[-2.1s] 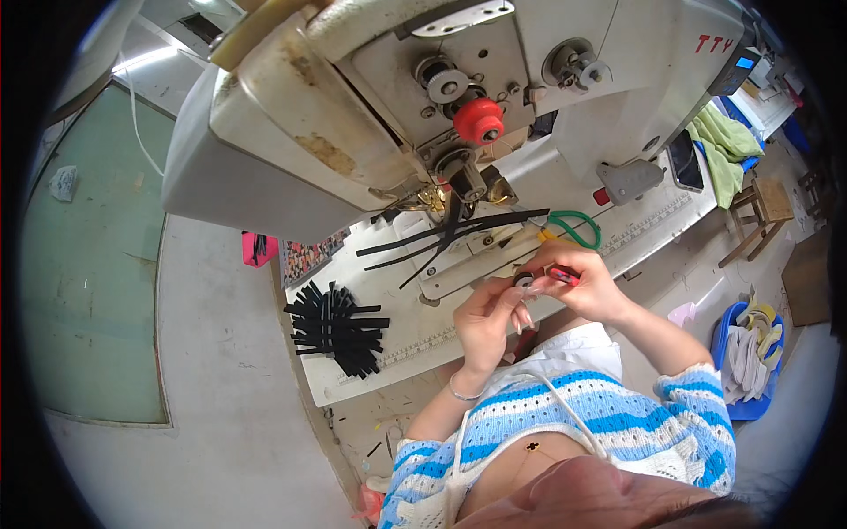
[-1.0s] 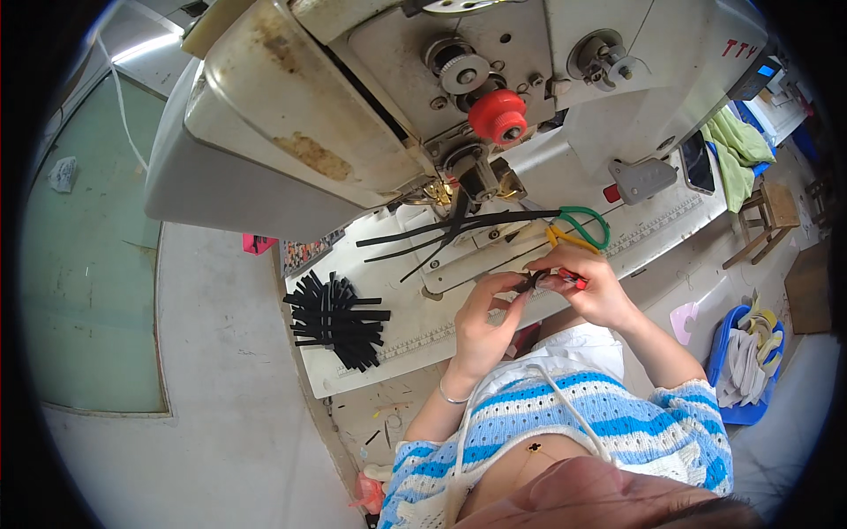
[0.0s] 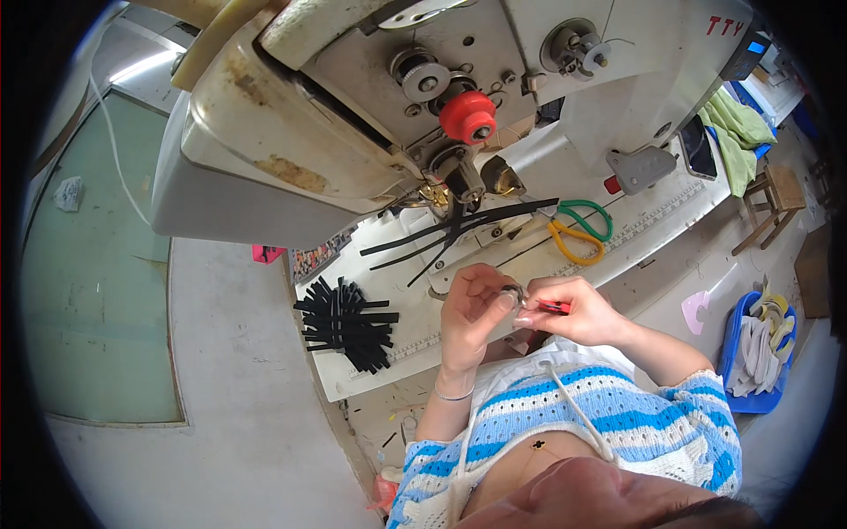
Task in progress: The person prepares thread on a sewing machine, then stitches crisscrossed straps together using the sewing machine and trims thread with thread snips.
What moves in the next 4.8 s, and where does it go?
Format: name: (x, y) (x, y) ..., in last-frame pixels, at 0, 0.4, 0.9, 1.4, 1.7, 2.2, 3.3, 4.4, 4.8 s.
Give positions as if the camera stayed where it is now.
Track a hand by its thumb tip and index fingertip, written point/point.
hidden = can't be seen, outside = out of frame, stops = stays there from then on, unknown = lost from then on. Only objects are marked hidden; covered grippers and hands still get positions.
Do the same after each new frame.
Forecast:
red thread snips: (551, 307) (583, 277) (543, 280) (591, 256) (583, 276) (611, 161) (469, 173) (535, 215) (527, 212)
small thread bobbin: (511, 295) (510, 299) (511, 310) (537, 260) (551, 229) (571, 182) hidden hidden hidden
metal bobbin case: (511, 296) (511, 301) (512, 311) (541, 309) (558, 307) (571, 182) hidden hidden hidden
crisscrossed black strap piece: (455, 225) (455, 225) (455, 225) (455, 225) (455, 225) (455, 225) (427, 216) (377, 224) (418, 211)
left hand: (509, 300)/(497, 269) (509, 301)/(506, 272) (507, 307)/(488, 296) (549, 343)/(566, 333) (559, 328)/(579, 324) (455, 214)/(478, 181) (435, 213)/(437, 218) (404, 214)/(408, 202) (411, 206)/(416, 197)
right hand: (524, 327)/(526, 319) (550, 281)/(553, 285) (534, 286)/(520, 273) (556, 265)/(552, 280) (565, 304)/(561, 302) (576, 176)/(574, 177) (465, 182)/(471, 169) (515, 206)/(514, 178) (514, 205)/(492, 168)

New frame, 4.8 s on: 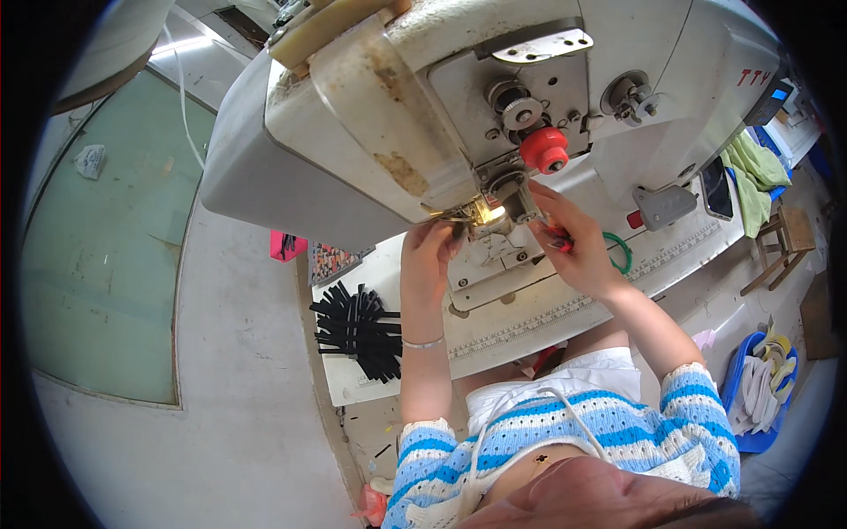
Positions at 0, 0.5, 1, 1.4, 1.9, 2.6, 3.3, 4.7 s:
red thread snips: (557, 239) (535, 225) (544, 233) (537, 219) hidden hidden hidden hidden
left hand: (445, 222)/(450, 213) (469, 236)/(471, 223) (483, 241)/(474, 251) (483, 241)/(479, 249) (478, 240)/(472, 244) (479, 247)/(474, 254) (479, 247)/(473, 239) (480, 244)/(471, 248)
right hand: (545, 232)/(529, 194) (522, 217)/(507, 193) (528, 227)/(518, 202) (509, 215)/(511, 201) stops

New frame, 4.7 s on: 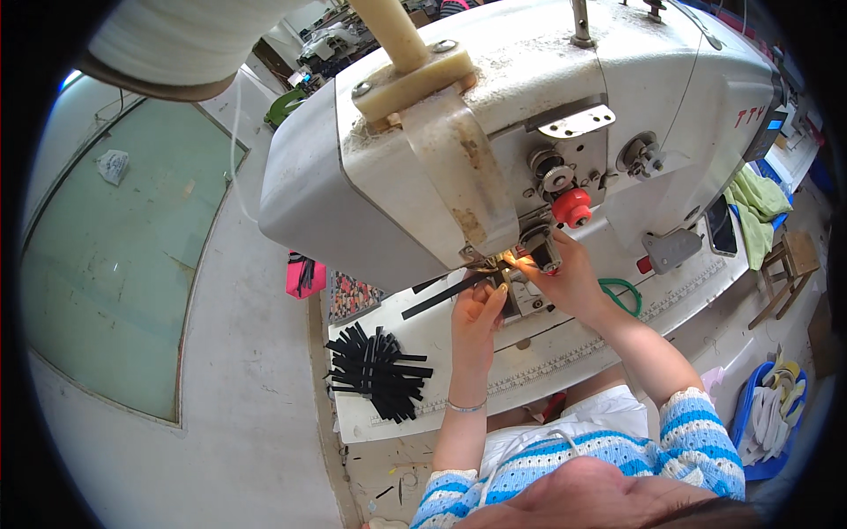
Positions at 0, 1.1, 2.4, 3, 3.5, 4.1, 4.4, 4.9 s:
red thread snips: hidden (566, 271) hidden (595, 241) (571, 274) (544, 285) (543, 283) (642, 250)
crisscrossed black strap piece: (476, 279) (457, 281) (455, 282) (459, 281) (466, 294) (467, 299) (465, 297) (500, 315)
left hand: (501, 291)/(492, 295) (502, 297)/(482, 272) (492, 282)/(506, 294) (438, 259)/(447, 257) (474, 275)/(471, 254) (471, 271)/(465, 256) (467, 271)/(463, 256) (506, 313)/(512, 311)
right hand: (529, 270)/(534, 254) (541, 263)/(539, 248) (552, 229)/(542, 235) (571, 224)/(554, 246) (547, 260)/(542, 260) (526, 279)/(542, 277) (526, 278)/(541, 276) (618, 236)/(611, 214)

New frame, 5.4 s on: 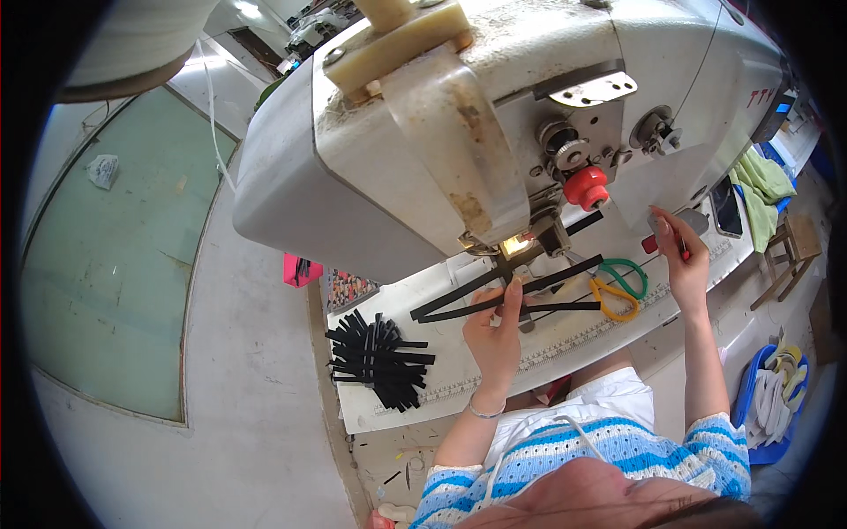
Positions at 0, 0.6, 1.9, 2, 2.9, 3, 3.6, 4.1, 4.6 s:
red thread snips: (679, 242) (678, 251) (629, 337) (639, 333) (617, 372) (617, 372) (605, 372) (602, 373) (600, 365)
crisscrossed black strap piece: (510, 288) (504, 279) (570, 380) (581, 366) (567, 376) stops
left hand: (516, 286)/(520, 290) (502, 280)/(504, 277) (565, 385)/(572, 361) (563, 386)/(574, 362) (545, 374)/(556, 354) stops
right hand: (663, 226)/(656, 212) (659, 238)/(647, 236) (616, 346)/(627, 314) (624, 342)/(634, 311) (603, 394)/(604, 368) (602, 394)/(603, 369) (596, 397)/(600, 363) (593, 398)/(597, 364) (590, 388)/(596, 360)

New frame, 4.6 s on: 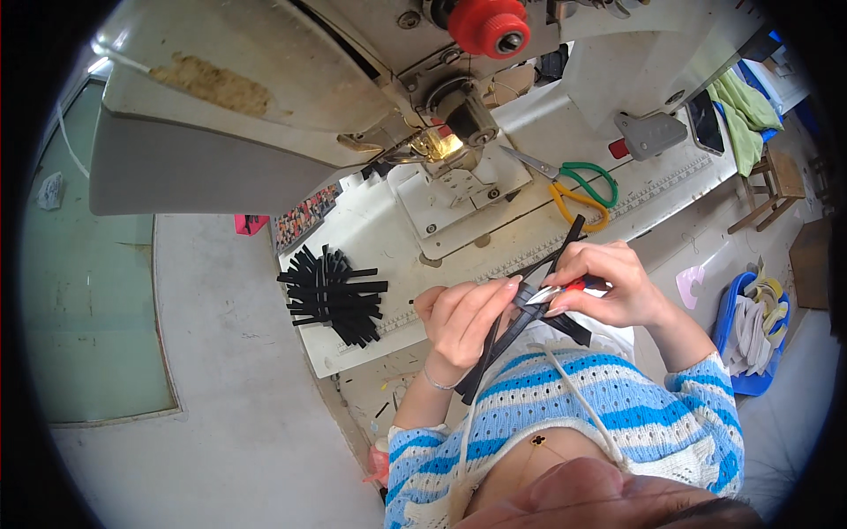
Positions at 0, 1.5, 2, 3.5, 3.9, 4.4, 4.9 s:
red thread snips: (566, 287) (572, 285) (579, 275) (587, 278) (573, 292) (573, 271) (567, 229)
crisscrossed black strap piece: (527, 303) hidden (525, 301) (511, 296) (509, 304) (513, 296) (338, 279)
right hand: (557, 314)/(561, 280) (563, 311)/(548, 300) (567, 305)/(559, 292) (585, 301)/(579, 271) (574, 319)/(568, 293) (570, 299)/(561, 273) (571, 243)/(565, 222)

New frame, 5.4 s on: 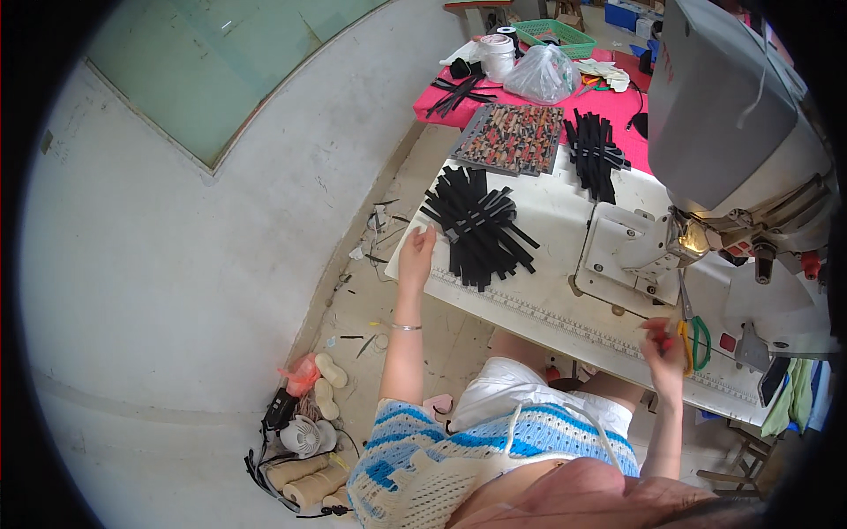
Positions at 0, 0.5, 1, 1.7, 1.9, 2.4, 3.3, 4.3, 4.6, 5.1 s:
red thread snips: (660, 339) (518, 252) (529, 255) (579, 267) (585, 267) (606, 260) hidden (668, 322) (660, 315) (649, 306)
fanned stack of black strap pieces: (476, 230) (475, 225) (477, 226) (510, 139) (500, 138) stops
stack of black strap pieces: (594, 155) (594, 155) (594, 155) (594, 155) (600, 157) (603, 156) (319, 214) (571, 303) (603, 320) (606, 329)
left hand: (432, 227)/(413, 225) (473, 221)/(466, 215) (482, 222)/(478, 211) (500, 113)/(476, 114) (585, 142)/(567, 145) (606, 156)/(576, 145) (300, 214)/(309, 202) (550, 304)/(558, 288) (578, 318)/(591, 310) (585, 375)/(577, 382)
right hand: (647, 331)/(648, 325) (512, 248)/(504, 225) (518, 250)/(511, 235) (568, 253)/(561, 251) (574, 252)/(564, 251) (598, 242)/(586, 246) (502, 313)/(500, 294) (664, 309)/(645, 301) (651, 310)/(642, 303) (633, 313)/(636, 304)

